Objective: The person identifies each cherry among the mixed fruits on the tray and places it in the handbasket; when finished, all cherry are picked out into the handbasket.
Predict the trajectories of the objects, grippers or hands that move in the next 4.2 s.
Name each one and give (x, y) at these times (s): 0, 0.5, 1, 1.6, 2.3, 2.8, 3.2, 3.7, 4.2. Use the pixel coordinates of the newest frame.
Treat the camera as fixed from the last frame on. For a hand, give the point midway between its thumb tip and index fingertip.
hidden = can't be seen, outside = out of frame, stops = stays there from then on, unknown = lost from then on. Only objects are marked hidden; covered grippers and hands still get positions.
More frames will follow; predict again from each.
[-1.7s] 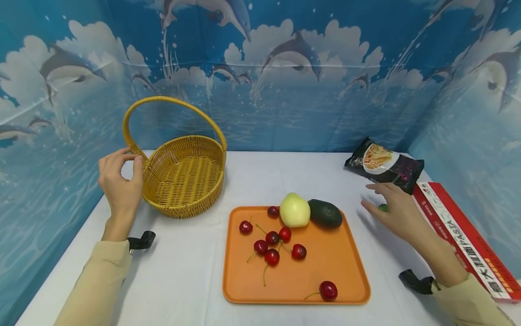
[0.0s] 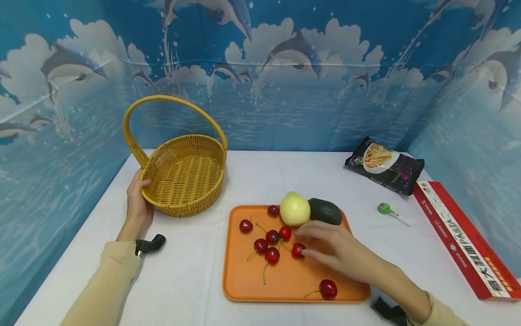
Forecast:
red cherry: (298, 251) (298, 251) (300, 250) (279, 211) (224, 185) (217, 186) (222, 190) (219, 184) (219, 184)
left hand: (158, 171) (158, 171) (158, 171) (161, 172) (171, 175) stops
right hand: (305, 245) (299, 254) (301, 254) (281, 215) (226, 187) (217, 188) (227, 193) (258, 204) (289, 225)

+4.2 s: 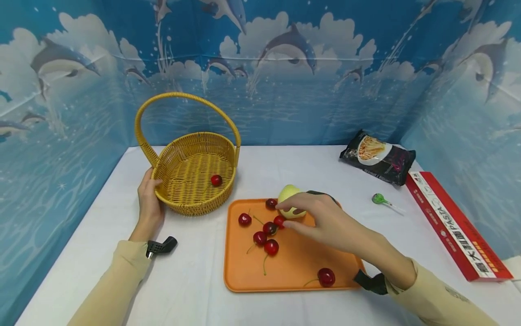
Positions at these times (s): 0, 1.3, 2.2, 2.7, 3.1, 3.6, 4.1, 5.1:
red cherry: (326, 277) (326, 277) (324, 270) (322, 263) (314, 245) (290, 210) (266, 187) (225, 178)
right hand: (288, 217) (319, 262) (326, 271) (322, 268) (315, 253) (291, 215) (268, 190) (228, 178)

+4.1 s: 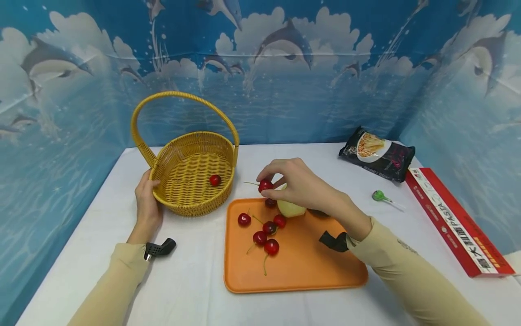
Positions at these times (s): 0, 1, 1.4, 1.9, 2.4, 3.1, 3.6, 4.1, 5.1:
red cherry: (265, 187) (223, 176) (208, 186) stops
red cherry: (244, 219) (244, 219) (244, 219) (244, 219) (242, 220) (243, 222) (242, 217) (229, 189) (213, 188)
right hand: (267, 189) (226, 178) (234, 185) (239, 214) (243, 223) (245, 225) (245, 219) (232, 189) (214, 185)

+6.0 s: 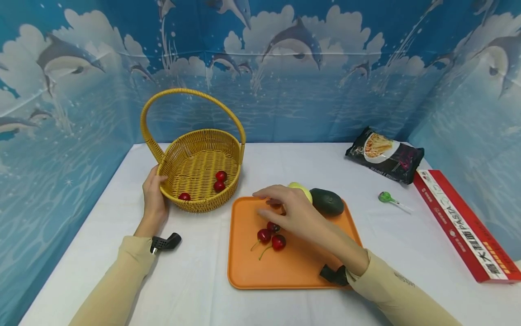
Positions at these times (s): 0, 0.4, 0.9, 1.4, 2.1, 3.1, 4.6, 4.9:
red cherry: (264, 235) (264, 235) (263, 235) (263, 235) (262, 223) (229, 180) (198, 180) (198, 180)
right hand: (264, 205) (267, 227) (268, 236) (267, 239) (267, 225) (233, 182) (266, 204) (277, 219)

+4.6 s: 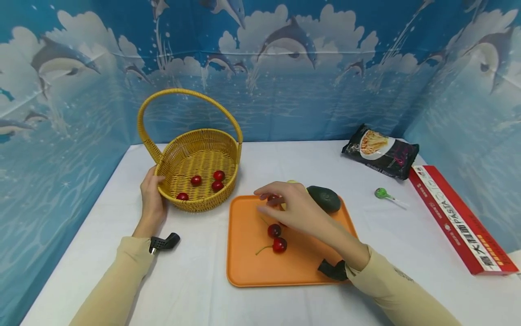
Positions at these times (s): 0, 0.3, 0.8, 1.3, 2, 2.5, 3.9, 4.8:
dark red cherry: (274, 231) (274, 231) (271, 232) (268, 232) (267, 232) (267, 232) (267, 232) (231, 191)
right hand: (264, 203) (275, 217) (277, 230) (275, 234) (273, 235) (274, 235) (273, 235) (237, 193)

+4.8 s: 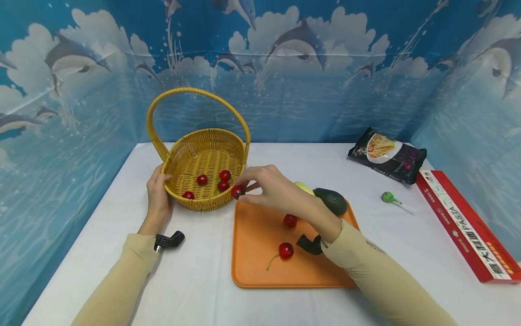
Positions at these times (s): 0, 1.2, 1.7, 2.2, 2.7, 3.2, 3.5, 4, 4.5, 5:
dark red cherry: (238, 191) (207, 196) stops
red cherry: (286, 250) (286, 250) (286, 250) (283, 250) (279, 249) (269, 227) (245, 197) (220, 168) (210, 189) (210, 189)
right hand: (245, 194) (263, 211) (283, 237) (284, 251) (282, 254) (272, 231) (250, 200) (223, 165) (222, 161) (252, 173)

